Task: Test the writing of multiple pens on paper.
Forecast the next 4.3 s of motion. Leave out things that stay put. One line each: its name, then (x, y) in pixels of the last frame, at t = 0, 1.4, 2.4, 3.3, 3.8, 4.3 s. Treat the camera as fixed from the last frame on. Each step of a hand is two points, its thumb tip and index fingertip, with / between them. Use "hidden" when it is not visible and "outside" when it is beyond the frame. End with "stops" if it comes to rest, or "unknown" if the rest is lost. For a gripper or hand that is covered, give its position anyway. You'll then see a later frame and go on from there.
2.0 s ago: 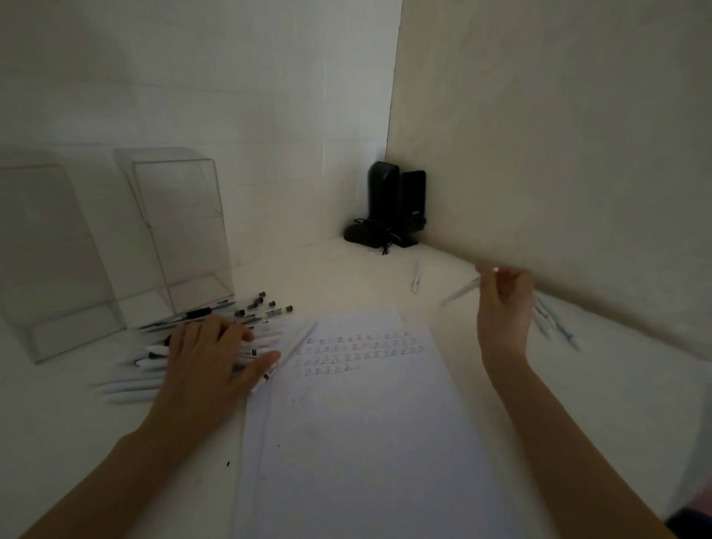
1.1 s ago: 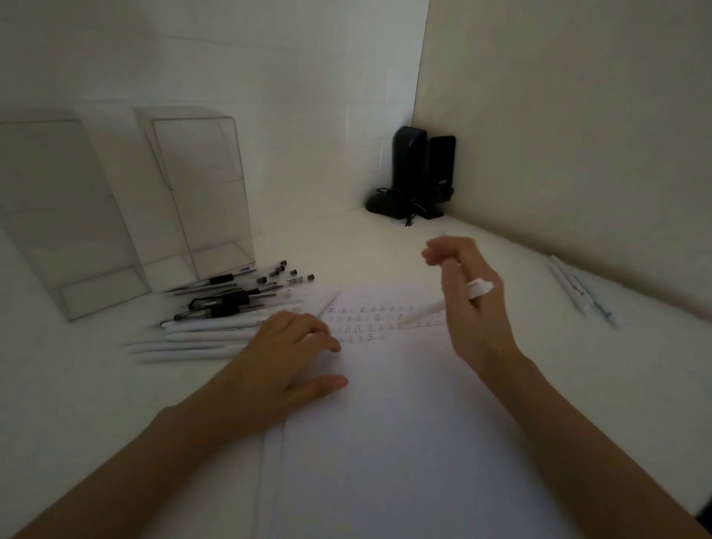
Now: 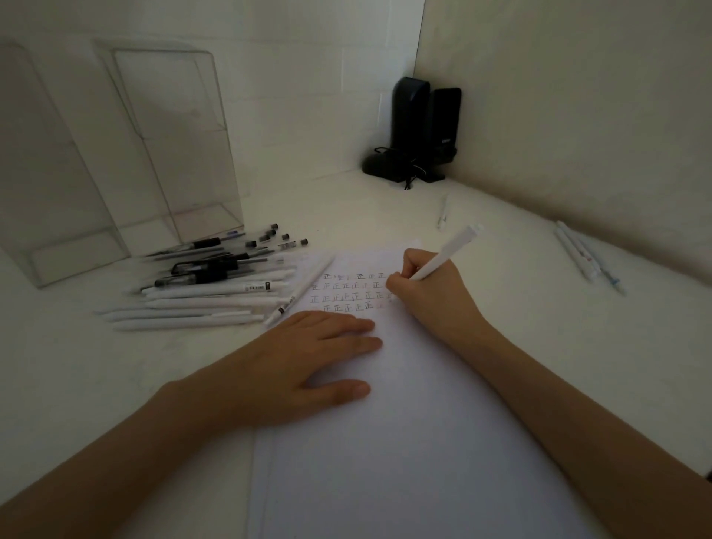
white retractable pen: (438, 259) (444, 277) (256, 274) (227, 274) stops
white pen with blue label: (443, 211) (443, 211) (443, 211) (457, 233) (431, 259) (444, 219)
left hand: (365, 384)/(385, 337) (357, 368)/(371, 338) (265, 261)/(252, 277) (402, 291)/(393, 265) (368, 317)/(366, 320) (363, 327)/(371, 322)
right hand: (391, 278)/(413, 282) (400, 252)/(408, 251) (377, 275)/(371, 255) (441, 209)/(454, 218) (431, 261)/(424, 263) (437, 247)/(435, 243)

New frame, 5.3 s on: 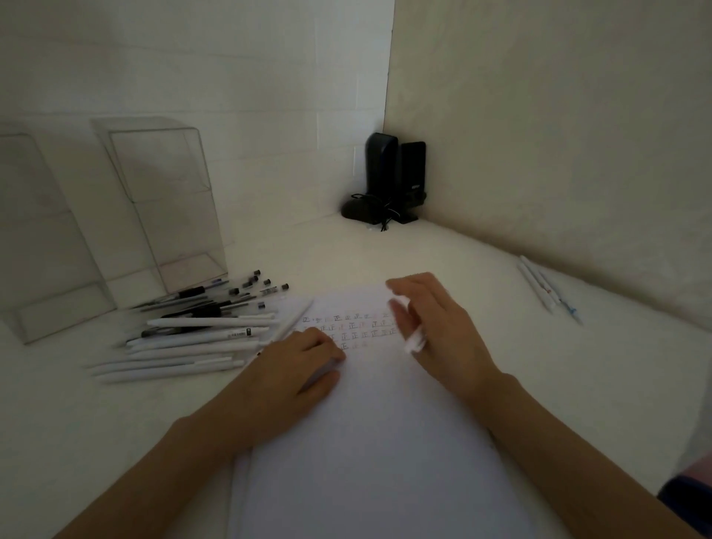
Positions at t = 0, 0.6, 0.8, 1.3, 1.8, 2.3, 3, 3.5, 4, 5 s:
white pen with blue label: (412, 326) (426, 321) (431, 304) (416, 304) (420, 298) (417, 296) (300, 334) (269, 329) (242, 325) (242, 325)
white pen with orange label: (542, 281) (542, 281) (542, 281) (542, 281) (542, 281) (542, 281) (542, 281) (542, 281) (542, 281) (440, 297)
white pen with orange label: (535, 287) (535, 287) (535, 287) (535, 287) (535, 287) (535, 287) (535, 287) (535, 287) (535, 287) (438, 300)
white pen with blue label: (561, 298) (561, 298) (561, 298) (561, 298) (561, 298) (561, 298) (561, 298) (561, 298) (561, 298) (450, 299)
left hand: (341, 370)/(348, 360) (366, 397)/(379, 365) (370, 402)/(386, 369) (370, 407)/(387, 367) (371, 407)/(388, 367) (372, 408)/(389, 367) (332, 311)/(348, 287) (263, 305)/(255, 326) (404, 326)/(381, 326) (374, 375)/(375, 341)
right hand: (389, 301)/(388, 282) (378, 313)/(383, 319) (376, 316)/(398, 321) (375, 320)/(395, 325) (379, 320)/(399, 323) (378, 318)/(400, 324) (346, 321)/(339, 284) (372, 320)/(365, 299) (444, 295)/(439, 286) (444, 311)/(441, 299)

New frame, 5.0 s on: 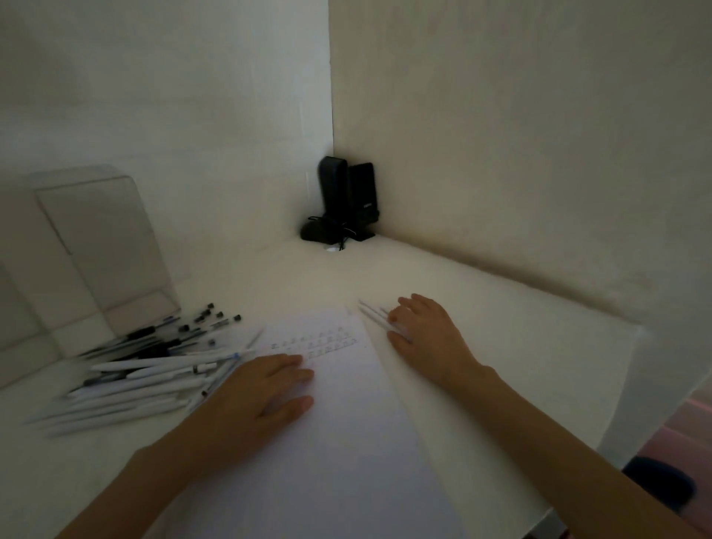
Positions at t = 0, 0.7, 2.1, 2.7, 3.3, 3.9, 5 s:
white pen with orange label: (387, 315) (399, 324) (336, 340) (336, 328) (337, 316) (326, 325) (313, 347)
white pen with orange label: (378, 320) (384, 343) stops
white pen with blue label: (395, 316) (410, 326) (381, 353) stops
left hand: (304, 404)/(319, 366) (284, 394)/(303, 378) (245, 366)/(253, 368) (288, 405)/(298, 384) (303, 426)/(323, 385) (304, 427)/(323, 387) (278, 372)/(284, 345)
right hand: (390, 328)/(389, 315) (402, 344)/(416, 341) (297, 367)/(307, 359) (343, 288)/(330, 315) (320, 332)/(336, 334) (321, 339)/(337, 340) (302, 326)/(317, 329)

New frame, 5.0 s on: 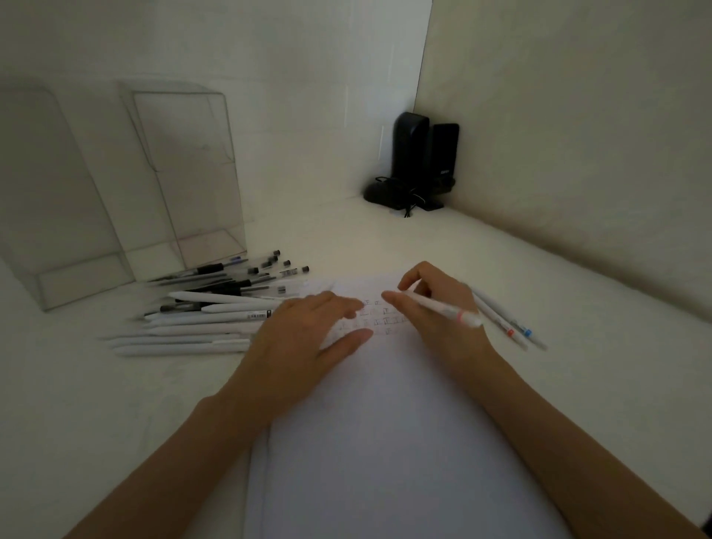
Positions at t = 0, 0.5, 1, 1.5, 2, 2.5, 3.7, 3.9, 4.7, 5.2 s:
white pen with orange label: (441, 308) (292, 282) (315, 310) (233, 284) (232, 326) stops
white pen with orange label: (500, 322) (500, 322) (468, 298) (480, 296) (410, 284) (421, 274) (454, 296) (464, 283) (451, 282) (449, 283)
left hand: (371, 331)/(369, 304) (311, 274)/(325, 281) (328, 304)/(309, 310) (328, 318)/(309, 308) (311, 311)/(294, 288) (311, 310)/(298, 296) (385, 369)/(391, 342) (392, 389)/(402, 346) stops
right hand: (385, 288)/(399, 293) (397, 290)/(391, 257) (471, 299)/(476, 294) (496, 306)/(498, 303) (412, 290)/(401, 282) (425, 271)/(401, 250) (401, 292)/(408, 296) (406, 300)/(429, 304) (407, 302)/(429, 309) (403, 305)/(427, 313)

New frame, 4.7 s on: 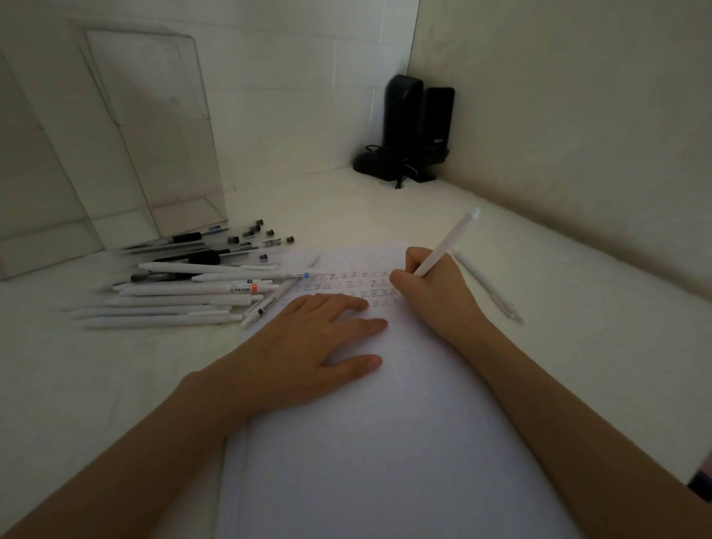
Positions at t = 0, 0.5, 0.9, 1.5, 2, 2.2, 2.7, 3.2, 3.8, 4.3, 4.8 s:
white pen with orange label: (443, 248) (441, 249) (480, 249) (340, 289) (231, 251) (222, 259) (212, 245) (268, 221) stops
white pen with blue label: (488, 287) (488, 287) (488, 287) (488, 287) (469, 273) (437, 237) (458, 204) (427, 221) (475, 244) (476, 245) (466, 248)
left hand: (380, 359)/(392, 318) (379, 360)/(394, 318) (378, 359)/(393, 316) (355, 285)/(364, 266) (328, 265)/(321, 283) (310, 265)/(308, 287) (313, 269)/(298, 259) (313, 269)/(302, 270) (393, 375)/(412, 332) stops
right hand: (396, 273)/(419, 279) (392, 276)/(416, 283) (416, 230)/(427, 255) (377, 268)/(364, 239) (472, 279)/(487, 273) (436, 243)/(443, 243) (446, 229)/(430, 222) (369, 277)/(389, 223) (421, 234)/(416, 240) (411, 269)/(437, 272) (408, 272)/(432, 274)

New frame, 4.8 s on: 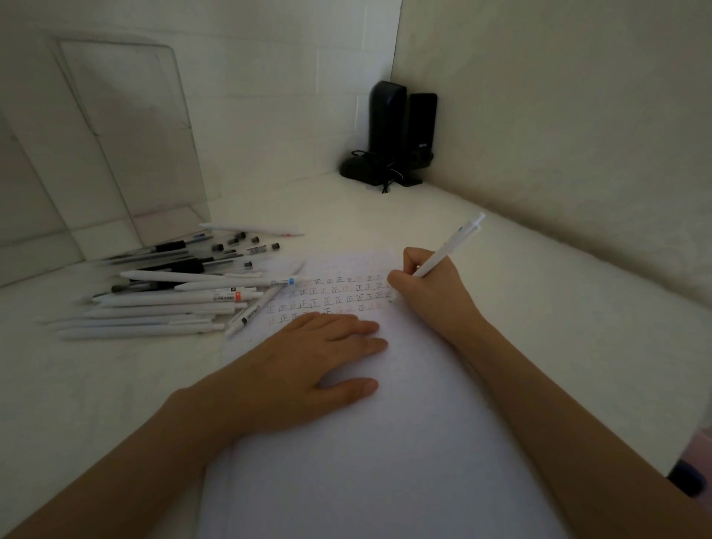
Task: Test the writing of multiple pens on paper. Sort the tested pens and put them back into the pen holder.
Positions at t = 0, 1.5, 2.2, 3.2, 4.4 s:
white pen with blue label: (444, 252) (427, 276) hidden hidden hidden
bunch of black and white pens: (174, 288) (174, 288) (174, 288) (174, 288) (161, 279)
left hand: (377, 383)/(393, 338) (358, 317)/(356, 281) (298, 256)/(302, 264) (228, 321)/(174, 247) (169, 269)/(148, 291)
right hand: (393, 276)/(416, 278) (375, 256)/(381, 252) (355, 273)/(348, 231) (336, 355)/(326, 297) (149, 251)/(185, 273)

